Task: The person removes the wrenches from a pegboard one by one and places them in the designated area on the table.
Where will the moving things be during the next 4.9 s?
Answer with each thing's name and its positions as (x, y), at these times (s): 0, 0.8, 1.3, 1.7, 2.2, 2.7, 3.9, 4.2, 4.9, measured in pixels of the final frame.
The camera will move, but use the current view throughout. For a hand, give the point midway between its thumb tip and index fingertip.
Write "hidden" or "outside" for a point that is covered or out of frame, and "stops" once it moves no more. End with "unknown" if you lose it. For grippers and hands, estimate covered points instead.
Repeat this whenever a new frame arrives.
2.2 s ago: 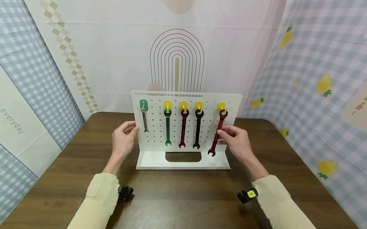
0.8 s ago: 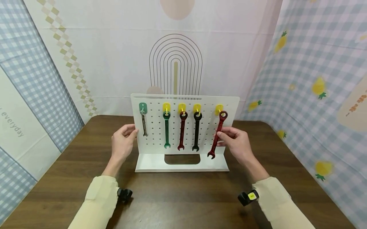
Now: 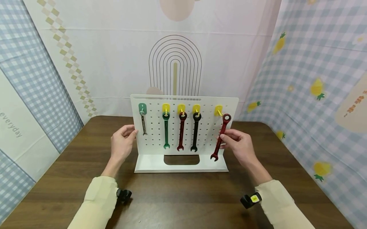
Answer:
red combination wrench: (221, 137) (225, 141) (227, 144) (230, 146) (234, 147) (236, 148) (241, 152) (243, 153) (253, 155)
right hand: (221, 134) (225, 137) (228, 140) (229, 141) (232, 143) (235, 144) (240, 145) (243, 145) (253, 146)

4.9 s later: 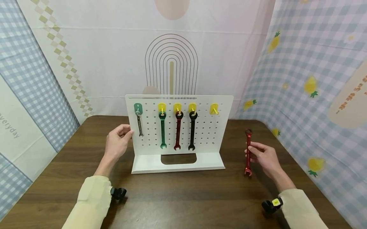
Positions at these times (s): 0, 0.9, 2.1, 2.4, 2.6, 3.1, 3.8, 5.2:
red combination wrench: (248, 153) (253, 155) (260, 151) (264, 152) (265, 153) (266, 154) (269, 154) (272, 156)
right hand: (249, 144) (253, 146) (260, 142) (262, 144) (264, 145) (265, 146) (268, 147) (273, 149)

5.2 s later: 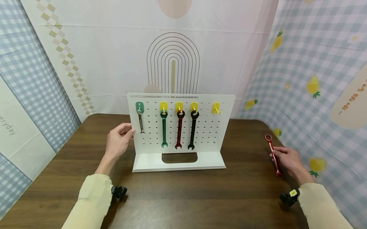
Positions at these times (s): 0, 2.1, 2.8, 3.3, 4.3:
red combination wrench: (274, 156) (274, 159) (273, 159) (274, 160) (275, 164)
right hand: (274, 149) (274, 154) (274, 155) (280, 152) (283, 152)

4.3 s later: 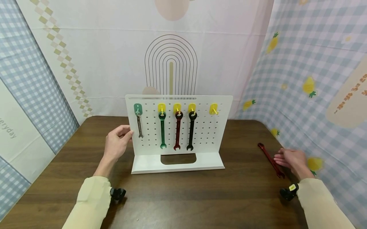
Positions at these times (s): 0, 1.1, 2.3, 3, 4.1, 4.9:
right hand: (281, 151) (259, 142) (248, 140) (243, 141) (232, 140) (223, 138)

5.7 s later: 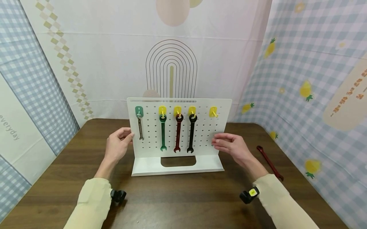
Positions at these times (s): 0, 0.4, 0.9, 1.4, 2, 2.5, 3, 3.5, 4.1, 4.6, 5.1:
right hand: (216, 139) (213, 138) (210, 138) (208, 138) (204, 138) (202, 136) (201, 135) (199, 133) (195, 133) stops

